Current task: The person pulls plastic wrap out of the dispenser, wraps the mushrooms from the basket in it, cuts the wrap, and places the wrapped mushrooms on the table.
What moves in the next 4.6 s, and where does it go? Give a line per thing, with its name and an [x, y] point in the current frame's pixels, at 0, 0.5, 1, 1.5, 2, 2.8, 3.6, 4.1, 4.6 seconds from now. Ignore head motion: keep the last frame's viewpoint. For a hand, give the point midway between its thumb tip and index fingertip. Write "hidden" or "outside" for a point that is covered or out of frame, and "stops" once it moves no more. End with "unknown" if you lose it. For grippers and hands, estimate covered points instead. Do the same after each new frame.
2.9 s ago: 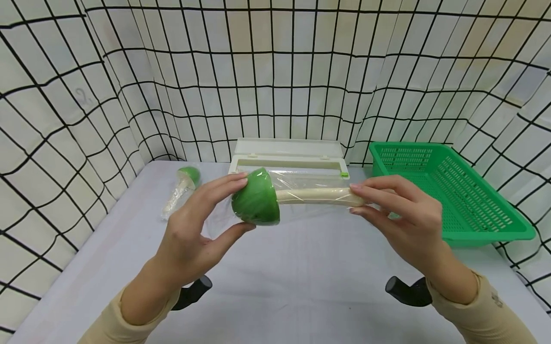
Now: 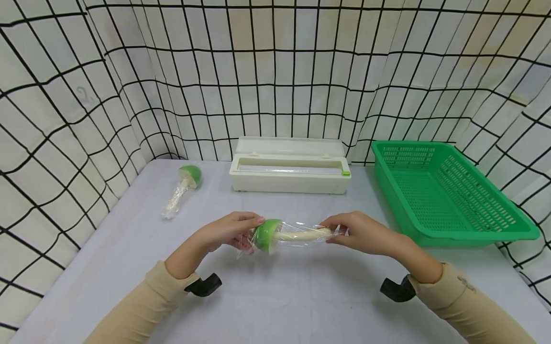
green-capped toy mushroom: [285, 235] [283, 233] [282, 229] [282, 224] [283, 219] [284, 212] [284, 211] [284, 208] [284, 204]
sheet of clear plastic wrap: [295, 227] [290, 210] [287, 202] [287, 201] [289, 204] [291, 204] [292, 203] stops
left hand: [254, 223] [252, 222] [250, 228] [253, 224] [253, 216] [252, 207] [252, 202] [248, 196] [246, 198]
right hand: [312, 237] [311, 233] [307, 226] [308, 223] [308, 219] [313, 210] [308, 205] stops

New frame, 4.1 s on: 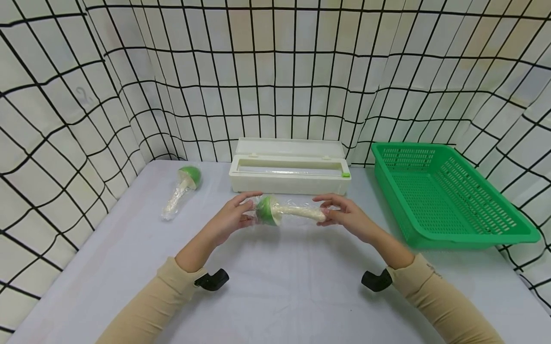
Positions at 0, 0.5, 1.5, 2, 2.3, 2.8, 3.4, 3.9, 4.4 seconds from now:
green-capped toy mushroom: [283, 209] [284, 205] [283, 203] [283, 201] [283, 200] [284, 198] [284, 196] stops
sheet of clear plastic wrap: [291, 203] [291, 201] [292, 199] [292, 197] [292, 196] [291, 193] [290, 190] stops
right hand: [307, 205] [307, 203] [306, 208] [307, 205] [308, 204] [307, 202] [304, 194] stops

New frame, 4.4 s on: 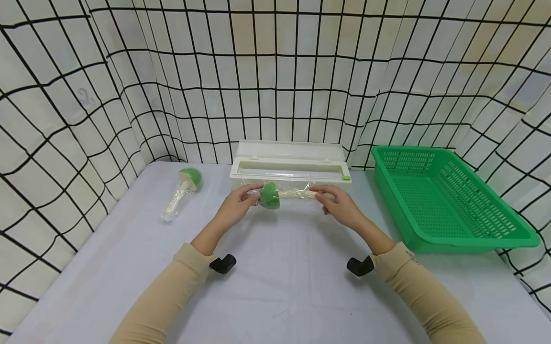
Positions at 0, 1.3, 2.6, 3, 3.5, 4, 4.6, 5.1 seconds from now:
green-capped toy mushroom: [282, 195] [285, 197] [284, 204] [286, 204] [273, 203] stops
left hand: [251, 189] [252, 189] [251, 201] [252, 200] [257, 185] [282, 179] [314, 180] [330, 176]
right hand: [301, 194] [301, 201] [301, 207] [308, 203] [323, 189] [329, 178] stops

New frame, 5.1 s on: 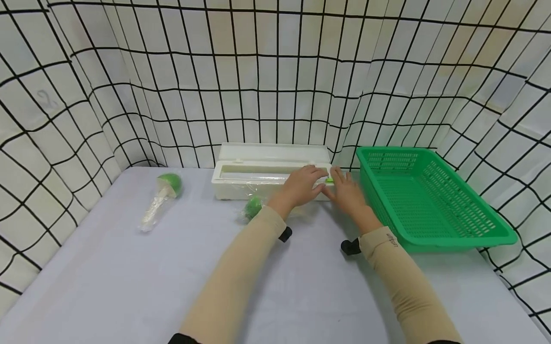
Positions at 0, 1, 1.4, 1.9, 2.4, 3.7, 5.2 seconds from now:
small green slide cutter: [330, 182] [328, 179] [326, 178] [321, 178] [319, 178] [304, 178] [246, 178]
left hand: [315, 179] [321, 179] [317, 179] [314, 179] [313, 179] [297, 180] [236, 179]

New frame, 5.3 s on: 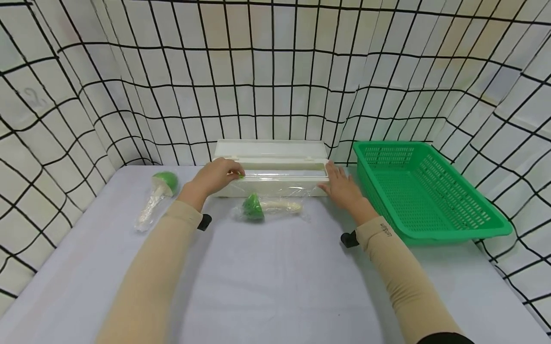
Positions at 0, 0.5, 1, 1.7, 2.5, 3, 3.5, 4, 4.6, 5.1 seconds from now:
green-capped toy mushroom: [267, 206] [267, 206] [267, 206] [267, 206] [267, 206] [267, 206] [267, 206] [267, 206] [260, 216] [261, 212]
sheet of clear plastic wrap: [274, 198] [274, 198] [274, 198] [274, 198] [274, 198] [274, 198] [274, 198] [274, 198] [269, 214] [268, 210]
small green slide cutter: [241, 176] [215, 176] stops
left hand: [231, 177] [207, 176] [206, 176] [208, 176] [213, 182] [212, 188] [210, 200] [216, 211] [227, 214] [231, 212]
right hand: [312, 173] [311, 173] [312, 173] [308, 179] [308, 191] [308, 202] [307, 218] [301, 225] [290, 215] [286, 211]

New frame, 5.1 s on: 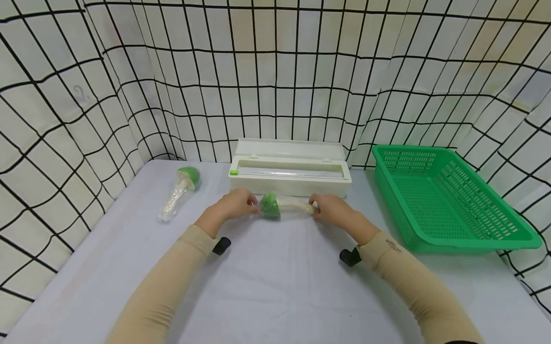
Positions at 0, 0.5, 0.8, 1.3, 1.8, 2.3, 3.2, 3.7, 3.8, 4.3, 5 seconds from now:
green-capped toy mushroom: [283, 205] [284, 202] [285, 196] [283, 191] [282, 193] [281, 198] [283, 203] stops
sheet of clear plastic wrap: [288, 205] [289, 203] [289, 197] [288, 193] [287, 194] [287, 199] [290, 204] stops
left hand: [249, 209] [250, 206] [248, 199] [246, 188] [245, 189] [244, 193] [247, 197] [247, 196] [248, 195] [246, 193] [246, 190]
right hand: [303, 210] [302, 209] [302, 207] [298, 208] [299, 209] [296, 208] [300, 211] [300, 216] [299, 217] [295, 217] [294, 221]

